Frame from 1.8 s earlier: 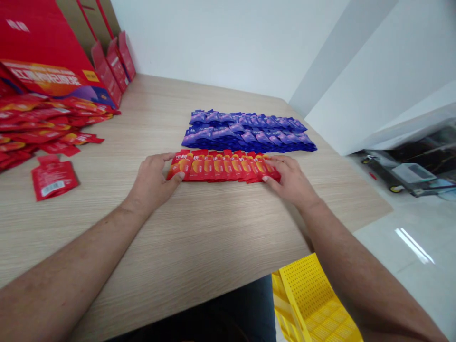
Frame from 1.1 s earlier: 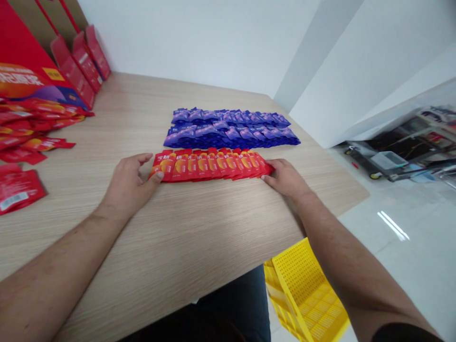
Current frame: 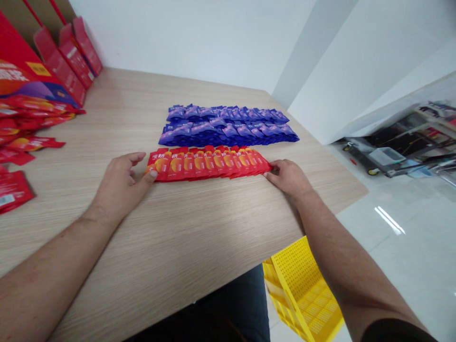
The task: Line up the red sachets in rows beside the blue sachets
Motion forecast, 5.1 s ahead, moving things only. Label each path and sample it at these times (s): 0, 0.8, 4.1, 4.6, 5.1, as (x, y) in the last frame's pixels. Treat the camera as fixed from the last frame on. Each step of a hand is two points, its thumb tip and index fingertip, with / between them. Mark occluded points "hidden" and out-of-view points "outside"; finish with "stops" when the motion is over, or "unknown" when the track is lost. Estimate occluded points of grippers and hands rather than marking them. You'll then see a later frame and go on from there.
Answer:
red sachet with orange print: hidden hidden hidden (88, 224) (125, 216)
left hand: (155, 171)/(144, 155) (155, 171)/(144, 155) outside (45, 272)/(82, 248) (95, 272)/(130, 248)

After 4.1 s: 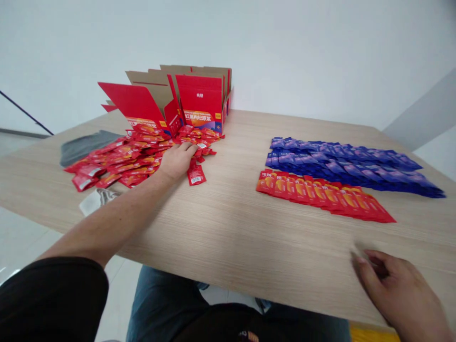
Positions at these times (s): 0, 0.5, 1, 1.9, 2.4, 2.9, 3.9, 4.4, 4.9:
red sachet with orange print: hidden hidden hidden (244, 229) (248, 219) (303, 226) (328, 250) (320, 239) (320, 239)
red sachet with orange print: hidden hidden hidden hidden (234, 213) (253, 212) (302, 245) (295, 244) (308, 247)
red sachet with orange print: hidden hidden hidden hidden hidden (226, 230) (231, 232) (227, 232) (227, 218)
red sachet with orange print: hidden (234, 204) (247, 208) stops
left hand: (191, 155)/(198, 149) (220, 221)/(234, 217) (231, 235)/(252, 231) (221, 225)/(233, 210) (221, 212)/(229, 205) (226, 202)/(232, 197) (225, 226)/(242, 215) (217, 238)/(235, 228) (222, 221)/(227, 215)

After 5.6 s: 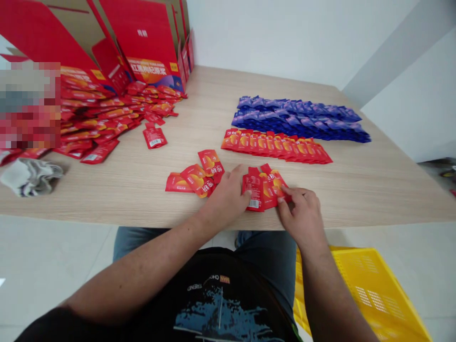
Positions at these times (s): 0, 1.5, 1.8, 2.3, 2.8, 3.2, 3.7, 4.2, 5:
red sachet with orange print: (198, 180) (209, 169) (220, 179) (214, 183) (238, 182) (247, 190) (246, 187) stops
red sachet with orange print: (180, 182) (180, 182) (180, 182) (180, 182) (180, 182) (180, 182) (180, 182) (189, 157) (233, 188)
left hand: (246, 189)/(246, 167) (199, 174)/(200, 175) (211, 184)/(211, 185) (206, 188)/(211, 184) (239, 201)/(244, 184) (255, 216)/(257, 193) (249, 206)/(252, 193) (196, 162)/(195, 152) (226, 178)/(222, 179)
right hand: (280, 198)/(282, 188) (275, 200)/(284, 188) (246, 215)/(255, 194) (257, 196)/(254, 188) (267, 198)/(263, 189) (287, 196)/(286, 188) (268, 206)/(276, 189) (274, 206)/(284, 187) (272, 206)/(283, 186)

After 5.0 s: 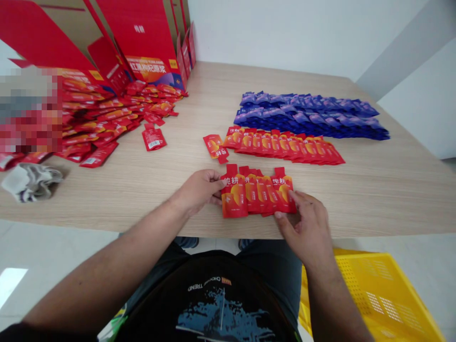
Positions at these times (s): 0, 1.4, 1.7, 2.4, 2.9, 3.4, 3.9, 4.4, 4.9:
red sachet with orange print: (284, 193) (284, 193) (284, 193) (284, 193) (284, 193) (284, 193) (281, 190) (277, 189) (273, 186)
red sachet with orange print: (216, 147) (217, 147) (216, 150) (194, 180) (219, 194) (223, 188) (219, 188) (223, 191) (228, 188)
left hand: (226, 182)/(222, 183) (210, 157)/(216, 151) (211, 158)/(221, 149) (194, 180)/(197, 173) (209, 189)/(212, 187) (214, 188)/(213, 182) (227, 216)/(226, 193) (224, 216)/(222, 190) (229, 210)/(228, 187)
right hand: (276, 212)/(289, 191) (274, 213)/(287, 191) (274, 213)/(287, 191) (275, 212)/(287, 192) (273, 212)/(285, 191) (277, 214)/(286, 192) (270, 213)/(276, 183) (267, 214)/(274, 184) (261, 212)/(260, 191)

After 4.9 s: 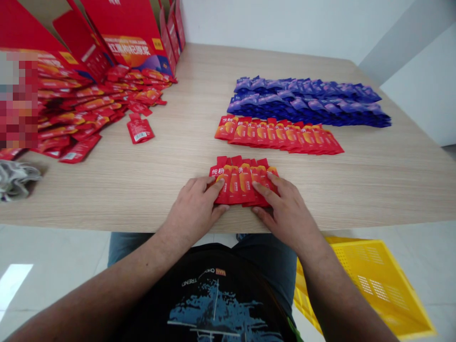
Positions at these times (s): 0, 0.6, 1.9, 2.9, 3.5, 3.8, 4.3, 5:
red sachet with orange print: (269, 179) (321, 190) (383, 152) (374, 145) (367, 141) stops
red sachet with orange print: (260, 183) (313, 190) (378, 149) (370, 143) (366, 141) (367, 139) (370, 138) (384, 136)
red sachet with orange print: (253, 182) (301, 188) (367, 146) (353, 145) (348, 144) (348, 142) (349, 141) (358, 140)
red sachet with orange print: (244, 181) (291, 186) (361, 141) (346, 146) (341, 144) (340, 143) (341, 142) (347, 140)
red sachet with orange print: (233, 183) (283, 184) (356, 139) (337, 147) (333, 145) (332, 143) (331, 141) (335, 141)
red sachet with orange print: (221, 182) (273, 181) (349, 140) (333, 147) hidden hidden hidden hidden
left hand: (222, 204)/(221, 181) (277, 205)/(278, 184) (368, 158)/(361, 159) (319, 202)/(319, 205) stops
right hand: (256, 206)/(255, 184) (303, 211)/(307, 190) (370, 165)/(373, 150) (355, 163)/(363, 140) (344, 160)/(350, 137) (340, 158)/(346, 138) (349, 156)/(359, 133) (355, 155)/(357, 141)

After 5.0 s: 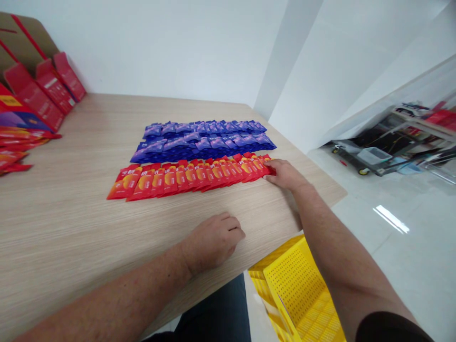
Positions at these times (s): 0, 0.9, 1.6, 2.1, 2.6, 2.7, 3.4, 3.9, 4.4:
left hand: (235, 240)/(240, 241) (235, 240)/(241, 241) (235, 240)/(241, 242) (234, 240)/(241, 242) (235, 240)/(241, 242) (235, 240)/(241, 241) (233, 239)/(242, 242) (235, 241)/(239, 242) (194, 255)/(200, 255)
right hand: (263, 177)/(261, 164) (272, 175)/(271, 164) (281, 175)/(277, 165) (274, 165)/(270, 159) (272, 171)/(268, 167) (273, 172)/(269, 168) (274, 163)/(271, 160) (287, 165)/(284, 159) (241, 213)/(235, 206)

